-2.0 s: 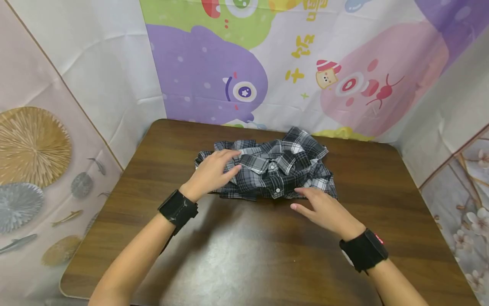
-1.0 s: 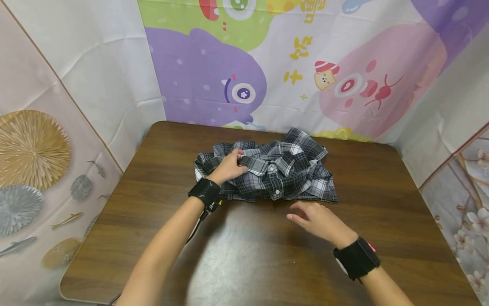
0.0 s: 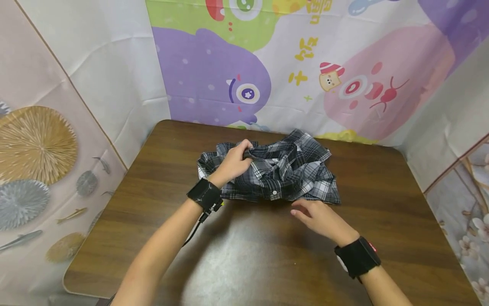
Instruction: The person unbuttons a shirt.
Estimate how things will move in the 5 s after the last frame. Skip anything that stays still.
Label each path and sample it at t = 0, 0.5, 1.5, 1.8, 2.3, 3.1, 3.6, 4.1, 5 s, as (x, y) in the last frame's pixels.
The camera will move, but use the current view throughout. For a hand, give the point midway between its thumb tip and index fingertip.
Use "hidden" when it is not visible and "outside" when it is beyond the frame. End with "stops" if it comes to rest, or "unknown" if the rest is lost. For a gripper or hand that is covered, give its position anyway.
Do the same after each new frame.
black and grey plaid shirt: (270, 172) (271, 169) (268, 172) (267, 172) (267, 173) (267, 174) (267, 175) (267, 176) (267, 181)
left hand: (250, 156) (248, 148) (244, 155) (242, 156) (245, 151) (240, 158) (236, 165) (234, 185) (226, 180)
right hand: (287, 207) (296, 195) (290, 154) (290, 163) (291, 165) (298, 167) (300, 161) (303, 161) (301, 200)

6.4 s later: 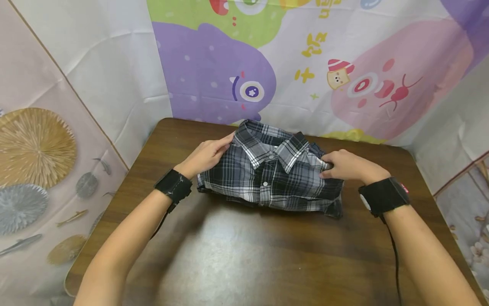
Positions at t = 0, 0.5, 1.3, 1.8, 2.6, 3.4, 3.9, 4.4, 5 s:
left hand: (231, 140) (231, 141) (219, 118) (209, 135) (206, 160) (195, 149) (189, 148) (192, 161) (184, 165)
right hand: (313, 170) (331, 147) (325, 133) (336, 154) (328, 171) (342, 166) (350, 164) (345, 169) (345, 185)

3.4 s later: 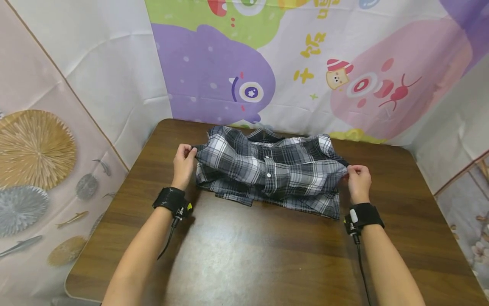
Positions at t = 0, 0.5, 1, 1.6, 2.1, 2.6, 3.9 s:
black and grey plaid shirt: (270, 171) (268, 177) (268, 178) (268, 179) (267, 178) (268, 178) (268, 184)
left hand: (194, 150) (189, 149) (192, 161) (183, 166) (192, 178) (191, 160) (180, 170)
right hand: (341, 166) (350, 164) (345, 169) (345, 185) (332, 193) (342, 168) (343, 189)

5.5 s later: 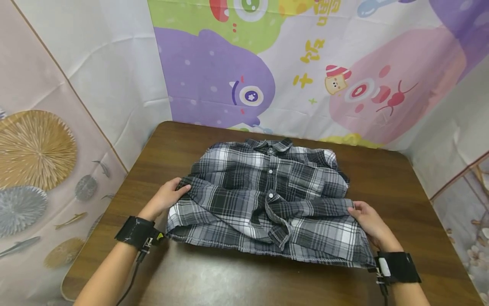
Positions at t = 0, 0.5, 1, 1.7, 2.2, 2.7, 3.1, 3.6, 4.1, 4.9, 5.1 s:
black and grey plaid shirt: (267, 201) (266, 208) (266, 207) (266, 207) (266, 208) (266, 207) (266, 209) (266, 211) stops
left hand: (189, 184) (186, 199) (223, 221) (253, 250) (246, 228) (246, 244) (245, 259) (236, 195) (240, 159) (244, 165) (236, 153)
right hand: (341, 204) (342, 222) (287, 240) (288, 236) (285, 228) (267, 242) (258, 270) (288, 219) (304, 173) (314, 164) (314, 165)

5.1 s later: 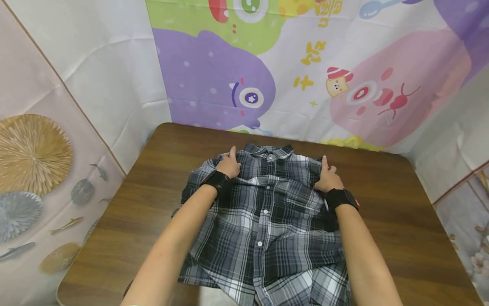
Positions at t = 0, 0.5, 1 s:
left hand: (236, 155) (233, 155) (234, 132)
right hand: (314, 169) (314, 165) (325, 142)

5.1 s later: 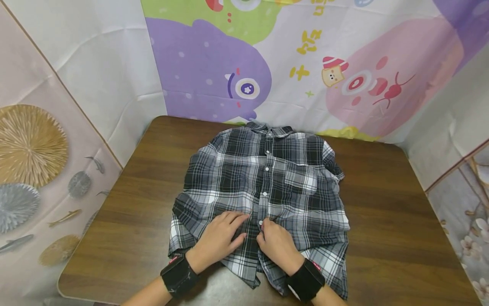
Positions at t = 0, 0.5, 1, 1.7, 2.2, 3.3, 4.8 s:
left hand: (245, 220) (248, 220) (256, 211) (263, 199) (264, 199) (266, 202) (258, 204)
right hand: (259, 229) (262, 226) (267, 213) (268, 204) (265, 202) (270, 198) (281, 206)

